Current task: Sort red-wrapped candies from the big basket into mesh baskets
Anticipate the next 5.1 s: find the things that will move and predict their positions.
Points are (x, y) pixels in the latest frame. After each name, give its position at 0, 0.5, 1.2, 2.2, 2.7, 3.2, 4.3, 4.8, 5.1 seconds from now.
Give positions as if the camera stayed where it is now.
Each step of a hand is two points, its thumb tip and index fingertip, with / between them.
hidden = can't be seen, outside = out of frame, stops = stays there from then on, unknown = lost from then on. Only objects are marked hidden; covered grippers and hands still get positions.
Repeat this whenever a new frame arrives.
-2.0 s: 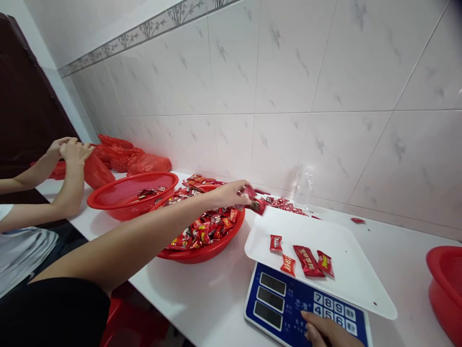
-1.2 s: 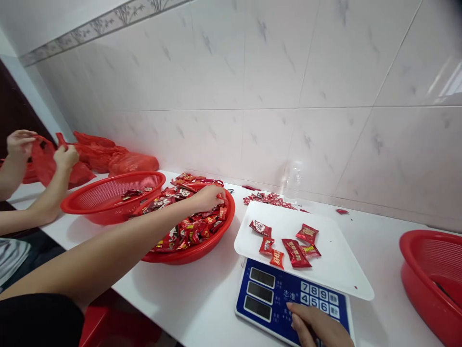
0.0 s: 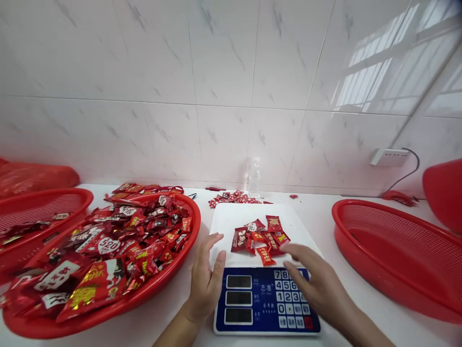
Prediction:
long dark red candy: (271, 243) (270, 247) hidden (278, 252) (278, 252) (283, 249) hidden hidden hidden
small red candy: (250, 247) (250, 247) (250, 247) (250, 247) (250, 247) (250, 247) (250, 247) (254, 258) (251, 258)
dark red candy with white label: (254, 227) (254, 227) (245, 224) (245, 225) (257, 228) (267, 239) stops
maroon candy: (240, 239) (240, 239) (251, 247) (246, 247) stops
left hand: (219, 255)/(220, 239) (218, 254)/(220, 239) (217, 253)/(221, 241) (216, 251)/(219, 240) (217, 252)/(221, 241) (221, 252)/(224, 242) (223, 253)/(227, 246) (224, 254)/(228, 246) (233, 265)/(237, 253)
right hand: (286, 265)/(279, 251) (260, 232)/(257, 220) (248, 266)/(250, 257) (246, 236)/(240, 225) (268, 231)/(254, 227) (288, 239)/(280, 232) (278, 260)/(268, 260) (253, 269)/(260, 263) (262, 266)/(257, 262)

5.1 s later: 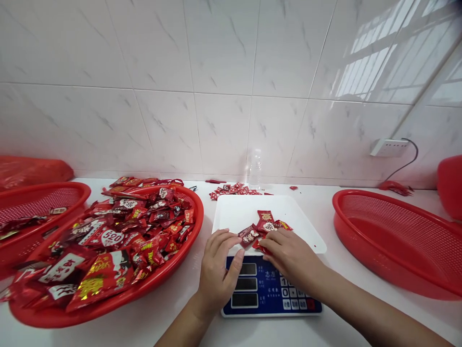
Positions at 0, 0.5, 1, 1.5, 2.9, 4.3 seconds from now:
small red candy: (259, 245) (262, 278) (265, 286) (267, 279) (257, 244) (257, 244)
left hand: (238, 252)/(242, 242) (256, 271)/(257, 291) (255, 275)/(256, 299) (264, 274)/(267, 297) (270, 275)/(271, 275) (275, 285)/(274, 282)
right hand: (266, 253)/(261, 250) (267, 276)/(266, 287) (273, 288)/(276, 307) (276, 278)/(280, 298) (287, 252)/(283, 238) (278, 231)/(268, 227)

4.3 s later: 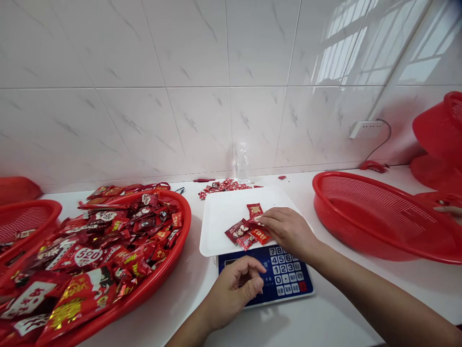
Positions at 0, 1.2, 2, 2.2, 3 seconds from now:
orange-red candy: (261, 235) (261, 235) (261, 235) (261, 235) (245, 236)
dark red candy with white label: (256, 222) hidden (297, 171) (337, 173) hidden
maroon candy: (238, 230) (237, 224) (293, 165) (332, 169) (342, 199)
left hand: (264, 279)/(265, 275) (265, 286)/(266, 279) (268, 288)/(267, 280) (269, 289)/(268, 281) (270, 295)/(270, 284)
right hand: (265, 225)/(256, 222) (237, 230)/(235, 221) (294, 175)/(295, 172) (334, 179)/(334, 177) (245, 248)/(234, 220)

